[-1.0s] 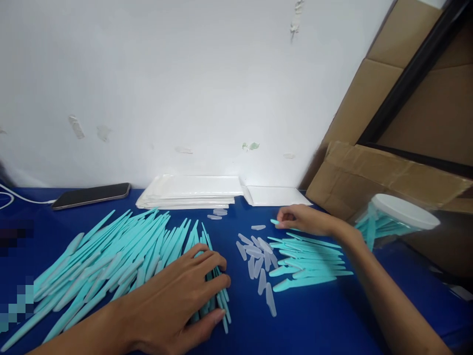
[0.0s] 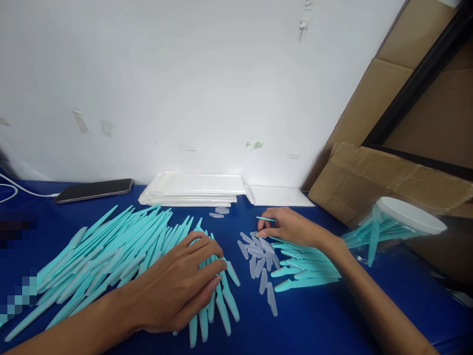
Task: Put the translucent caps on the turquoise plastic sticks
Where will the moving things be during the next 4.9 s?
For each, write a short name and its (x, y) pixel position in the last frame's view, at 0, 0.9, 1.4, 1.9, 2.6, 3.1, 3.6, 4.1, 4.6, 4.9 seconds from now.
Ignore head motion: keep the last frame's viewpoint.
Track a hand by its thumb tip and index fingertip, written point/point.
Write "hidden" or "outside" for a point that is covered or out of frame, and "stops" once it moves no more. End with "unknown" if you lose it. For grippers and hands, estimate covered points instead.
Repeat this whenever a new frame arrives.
turquoise plastic stick: (268, 220) (240, 247) (236, 227) (226, 241) (226, 239) (224, 242) (224, 240) (225, 250) hidden hidden
translucent cap: (256, 234) (221, 249) (211, 238) (216, 241) (215, 238) hidden hidden hidden hidden hidden
left hand: (213, 277)/(230, 276) (215, 255)/(224, 249) (210, 244)/(216, 233) (210, 246)/(221, 233) (199, 244)/(217, 232) (192, 243)/(219, 234) (206, 246)/(216, 240) (214, 256)/(225, 246) (209, 264)/(208, 267) (210, 260)/(201, 277)
right hand: (256, 233)/(261, 233) (229, 250)/(222, 247) (240, 231)/(232, 232) (230, 246)/(227, 238) (230, 246)/(231, 237) (230, 246)/(231, 239) (230, 246)/(231, 241) (227, 251)/(227, 245) (266, 207)/(266, 209) (294, 234)/(293, 227)

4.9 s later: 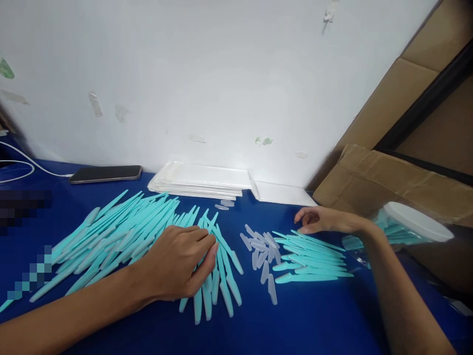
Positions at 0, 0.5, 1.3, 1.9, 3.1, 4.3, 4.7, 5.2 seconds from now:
turquoise plastic stick: hidden (290, 227) (265, 206) (251, 209) (257, 213) hidden hidden hidden
translucent cap: (222, 207) (222, 207) (228, 200) (236, 198) (243, 212) hidden hidden hidden
turquoise plastic stick: hidden hidden hidden (334, 237) (334, 237) (334, 237) (320, 235) (285, 212)
translucent cap: hidden hidden hidden hidden hidden (222, 204) (227, 204) (233, 205)
left hand: (216, 247)/(206, 262) (215, 233)/(214, 237) (222, 196)/(227, 193) (239, 193)/(233, 196) (252, 213)/(251, 213) (214, 216)/(200, 225) (232, 218)/(231, 208) (216, 221)/(233, 224)
right hand: (297, 231)/(296, 224) (278, 223)/(282, 225) (272, 200)/(267, 203) (254, 214)/(248, 206) (249, 218)/(246, 197) (278, 207)/(276, 203) (294, 230)/(296, 226) (272, 208)/(274, 213)

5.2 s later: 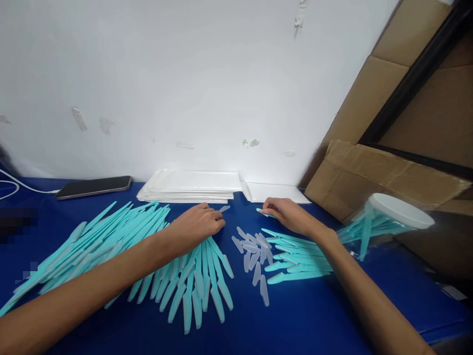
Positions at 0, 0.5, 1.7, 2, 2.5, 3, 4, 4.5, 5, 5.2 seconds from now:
turquoise plastic stick: (266, 213) (242, 210) (218, 212) (207, 221) (229, 233) (230, 226) hidden hidden hidden hidden
turquoise plastic stick: hidden hidden hidden hidden hidden hidden (278, 236) (256, 215) (249, 217) (251, 214)
translucent cap: (225, 208) (225, 208) (225, 208) (225, 208) (225, 208) (225, 208) (225, 208) (228, 211) (227, 226) (228, 214)
left hand: (206, 227)/(224, 229) (230, 204)/(227, 206) (225, 201)/(222, 204) (226, 200)/(222, 204) (239, 217)/(232, 221) (228, 212)/(228, 220) (225, 226)/(222, 221) (228, 232)/(230, 214) (221, 225)/(230, 225) (220, 215)/(230, 211)
right hand: (261, 209)/(265, 214) (247, 212)/(238, 209) (240, 216)/(231, 201) (241, 216)/(232, 201) (236, 224)/(226, 203) (244, 215)/(240, 206) (266, 235)/(271, 232) (258, 214)/(260, 216) (252, 216)/(252, 218) (248, 220)/(248, 217)

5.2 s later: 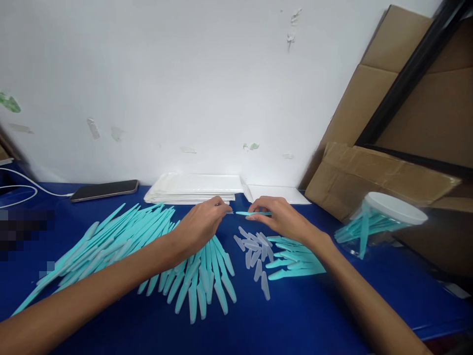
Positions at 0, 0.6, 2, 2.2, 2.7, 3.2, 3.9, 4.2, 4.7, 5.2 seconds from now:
turquoise plastic stick: (252, 213) (248, 213) (244, 216) (223, 203) hidden hidden hidden hidden hidden hidden
turquoise plastic stick: hidden hidden hidden hidden (296, 241) (297, 238) (272, 205) (260, 212) (250, 206) (241, 206)
translucent cap: hidden hidden hidden (239, 243) (239, 243) (239, 243) (239, 243) (240, 244) (229, 207) (227, 199)
left hand: (223, 214)/(233, 211) (217, 217)/(237, 212) (226, 217)/(230, 216) (207, 215)/(206, 222) (202, 233)/(199, 242) unknown
right hand: (250, 218)/(250, 216) (248, 216)/(245, 216) (242, 218)/(243, 208) (258, 212)/(260, 209) (291, 243)/(290, 235) (286, 237)/(289, 236) (271, 203)/(271, 207) (255, 214)/(253, 213) (250, 208)/(242, 206) (247, 210)/(233, 203)

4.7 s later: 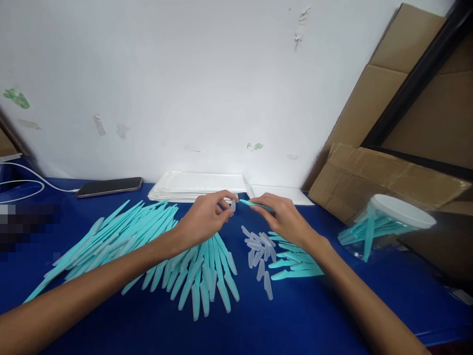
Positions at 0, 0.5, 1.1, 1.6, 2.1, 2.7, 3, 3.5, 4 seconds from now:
turquoise plastic stick: (253, 205) (244, 205) (249, 212) (243, 220) hidden hidden hidden hidden hidden
turquoise plastic stick: hidden hidden hidden hidden (291, 238) (278, 230) (273, 225) (261, 206) (250, 209)
translucent cap: hidden hidden hidden (246, 232) (246, 232) (247, 236) (240, 234) (237, 213) (231, 206)
turquoise plastic stick: hidden hidden hidden hidden (295, 243) (287, 235) (284, 232) (260, 210) (254, 215)
left hand: (235, 208)/(238, 201) (236, 196)/(231, 195) (243, 208)/(239, 208) (230, 223)/(229, 228) (215, 245)/(209, 254) (228, 242)/(246, 235) (221, 231)/(235, 232) (236, 216)/(238, 217) (238, 207)/(233, 205)
right hand: (254, 208)/(245, 205) (250, 210)/(237, 202) (247, 215)/(242, 189) (241, 224)/(237, 191) (275, 219)/(278, 219) (278, 236)/(282, 233) (275, 232)/(281, 230) (269, 209)/(271, 213) (259, 204)/(266, 218)

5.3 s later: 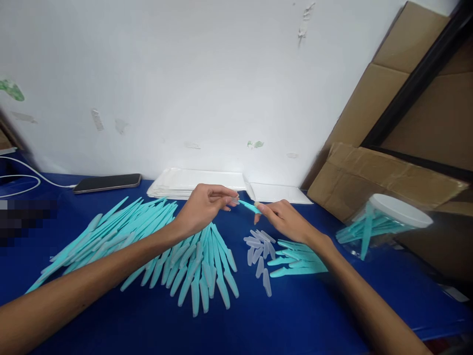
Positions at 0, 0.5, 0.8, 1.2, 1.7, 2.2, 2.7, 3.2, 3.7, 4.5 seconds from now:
turquoise plastic stick: (250, 206) (245, 215) (244, 211) (243, 213) hidden hidden hidden hidden hidden hidden
translucent cap: (233, 200) (235, 211) (234, 208) hidden hidden hidden hidden hidden hidden hidden
turquoise plastic stick: (254, 210) (248, 219) (249, 215) (248, 217) (258, 205) (265, 218) (261, 221) (252, 209) (251, 197) (244, 204)
translucent cap: hidden hidden hidden hidden hidden (262, 234) (255, 233) (242, 212) (234, 195) (233, 201)
left hand: (236, 199)/(241, 198) (239, 213)/(249, 211) (234, 207)/(243, 206) (235, 209)/(241, 212) (204, 221)/(216, 218) (213, 244)/(209, 258) (226, 225)/(213, 242) (245, 216)/(245, 210) (239, 198)/(234, 202) (231, 205)/(233, 201)
right hand: (255, 205)/(255, 226) (250, 214)/(254, 231) (253, 212)/(257, 229) (252, 212)/(258, 230) (262, 206)/(263, 213) (264, 238)/(265, 232) (257, 234)/(261, 235) (244, 217)/(243, 221) (256, 202)/(244, 204) (251, 208)/(243, 213)

